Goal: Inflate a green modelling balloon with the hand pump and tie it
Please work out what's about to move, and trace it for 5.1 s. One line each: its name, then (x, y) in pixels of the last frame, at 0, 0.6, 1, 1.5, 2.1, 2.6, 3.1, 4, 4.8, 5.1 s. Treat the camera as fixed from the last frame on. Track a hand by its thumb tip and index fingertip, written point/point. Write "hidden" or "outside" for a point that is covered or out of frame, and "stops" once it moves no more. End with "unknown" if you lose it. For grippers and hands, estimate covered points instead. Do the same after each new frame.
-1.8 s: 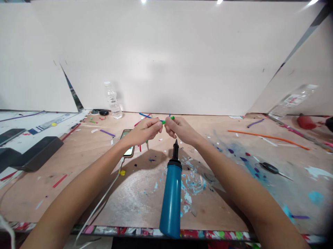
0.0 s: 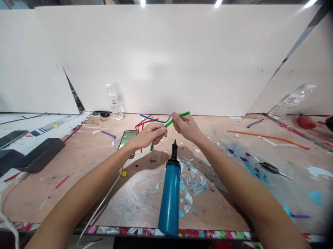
green modelling balloon: (168, 124) (177, 130) (172, 123) (176, 129) (170, 126) (180, 131) (172, 125) (172, 122) (173, 121) (176, 122)
left hand: (169, 128)/(165, 137) (176, 143)/(167, 152) (171, 127)/(168, 136) (176, 138)/(166, 148) (171, 128)/(166, 139) (184, 149)/(169, 156) (171, 127)/(166, 138) (168, 128)/(165, 137) (169, 129)/(164, 138) (169, 131)/(164, 140)
right hand: (170, 113)/(177, 129) (177, 111)/(186, 123) (175, 110)/(180, 129) (175, 111)/(185, 124) (171, 112)/(176, 130) (178, 111)/(187, 125) (171, 115)/(178, 131) (175, 112)/(178, 129) (176, 111)/(182, 128) (169, 119)/(176, 133)

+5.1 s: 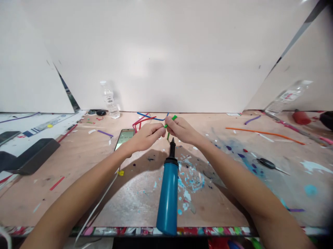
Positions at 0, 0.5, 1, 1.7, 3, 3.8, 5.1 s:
green modelling balloon: (173, 119) (174, 120) (174, 116) (174, 117) (165, 123) (145, 122) (137, 146)
blue hand pump with black nozzle: (169, 187) (169, 187) (169, 187) (169, 187) (169, 187) (169, 187) (183, 156)
left hand: (166, 129)/(161, 138) (172, 133)/(169, 142) (163, 122)/(162, 133) (170, 127)/(168, 138) (153, 110)/(165, 123) (117, 94)/(119, 94) (151, 121)/(155, 117)
right hand: (165, 117)/(173, 131) (175, 109)/(180, 123) (177, 105)/(180, 121) (177, 106)/(182, 123) (160, 125)/(167, 135) (170, 137)/(176, 141) (165, 126)/(169, 134)

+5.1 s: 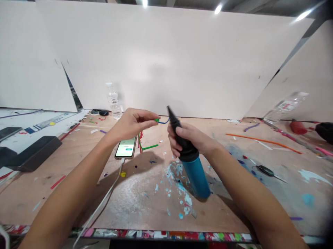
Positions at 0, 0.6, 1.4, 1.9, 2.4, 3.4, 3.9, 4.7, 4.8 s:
green modelling balloon: (143, 147) (157, 156) (155, 164) (153, 161) (154, 159) (156, 152) (165, 150) (163, 171) (154, 150)
blue hand pump with black nozzle: (190, 159) (194, 158) (195, 160) (202, 155) (200, 153) (176, 166) (190, 153) (175, 179) (173, 179)
left hand: (159, 124)/(162, 120) (171, 172)/(196, 142) (171, 189)/(197, 139) outside outside (160, 116)/(161, 113) (160, 145)/(161, 144) (161, 117)/(162, 112) (161, 117)/(161, 112)
right hand: (173, 130)/(175, 137) (176, 143)/(174, 139) (180, 144)/(175, 136) (202, 120)/(194, 124) (191, 123)/(193, 130) (175, 117)/(168, 121) (183, 110)/(179, 113) (163, 126)/(159, 130) (163, 127)/(159, 131)

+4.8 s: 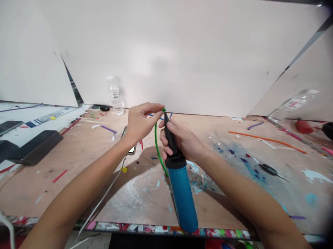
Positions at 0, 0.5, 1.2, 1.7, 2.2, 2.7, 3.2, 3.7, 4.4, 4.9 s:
green modelling balloon: (157, 147) (156, 147) (160, 147) (158, 143) (156, 142) (154, 141) (152, 142) (150, 142) (146, 143) (166, 106)
blue hand pump with black nozzle: (178, 176) (177, 176) (178, 176) (177, 178) (166, 182) (167, 183) (166, 183) (164, 182) stops
left hand: (164, 112)/(164, 107) (162, 113)/(167, 110) (161, 112)/(167, 110) (162, 113)/(171, 112) (166, 116)/(170, 114) (168, 115)/(172, 111) (166, 117)/(168, 115) (163, 117)/(164, 118) (158, 122)/(159, 122) (161, 122)/(161, 122)
right hand: (167, 122)/(162, 126) (166, 122)/(162, 127) (166, 123)/(162, 128) (167, 121)/(165, 125) (165, 127)/(164, 137) (176, 116)/(171, 116) (175, 115)/(173, 117) (173, 116)/(171, 117) (169, 119)/(168, 121) (168, 108)/(172, 102)

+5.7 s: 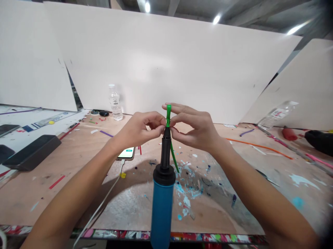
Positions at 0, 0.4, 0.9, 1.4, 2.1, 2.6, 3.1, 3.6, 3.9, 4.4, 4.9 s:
green modelling balloon: (171, 142) (160, 135) (165, 118) (167, 117) (170, 120) (176, 118) (178, 124) (150, 108) (151, 107) (156, 132) (153, 127)
blue hand pump with black nozzle: (164, 187) (163, 185) (162, 184) (162, 187) (163, 192) (163, 196) (160, 190) (163, 171) (168, 187) (170, 214) (177, 225)
left hand: (164, 128)/(165, 129) (162, 127)/(166, 127) (162, 132)/(163, 133) (161, 133)/(165, 136) (163, 131)/(166, 130) (178, 132)/(172, 134) (179, 124)/(179, 138) (158, 111)/(157, 111) (157, 109)/(154, 110) (149, 126)/(145, 128) (160, 138)/(161, 143)
right hand: (172, 129)/(169, 130) (172, 128)/(169, 128) (169, 133)/(169, 133) (173, 134)/(170, 133) (174, 132)/(170, 130) (179, 135)/(174, 130) (183, 128)/(179, 114) (161, 146)/(152, 160) (168, 171)/(158, 194) (164, 175)/(151, 197) (174, 179)/(158, 200)

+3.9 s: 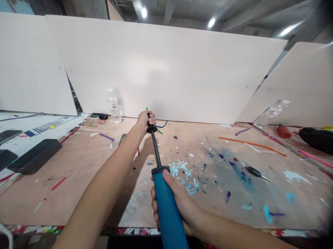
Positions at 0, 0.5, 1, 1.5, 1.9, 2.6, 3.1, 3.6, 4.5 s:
green modelling balloon: (147, 110) (152, 133) (149, 128) (151, 122) (148, 120) (138, 92) (140, 108) (150, 78) (130, 79)
blue hand pump with black nozzle: (163, 184) (165, 209) (171, 218) (167, 222) (168, 239) (163, 224) (172, 220) (161, 237) (163, 234)
left hand: (153, 112)/(150, 113) (145, 127)/(142, 129) (156, 139)/(156, 144) (160, 142)/(158, 145) (160, 140)/(159, 143) (156, 127)/(156, 129) (161, 145)/(163, 149) (162, 125)/(163, 129) (159, 129)/(158, 131)
right hand: (162, 169)/(153, 191) (159, 172)/(146, 193) (168, 176)/(153, 196) (168, 184)/(150, 198) (176, 221)/(149, 239) (172, 202)/(149, 214) (173, 182)/(154, 193) (174, 223)/(146, 248) (170, 227)/(143, 243)

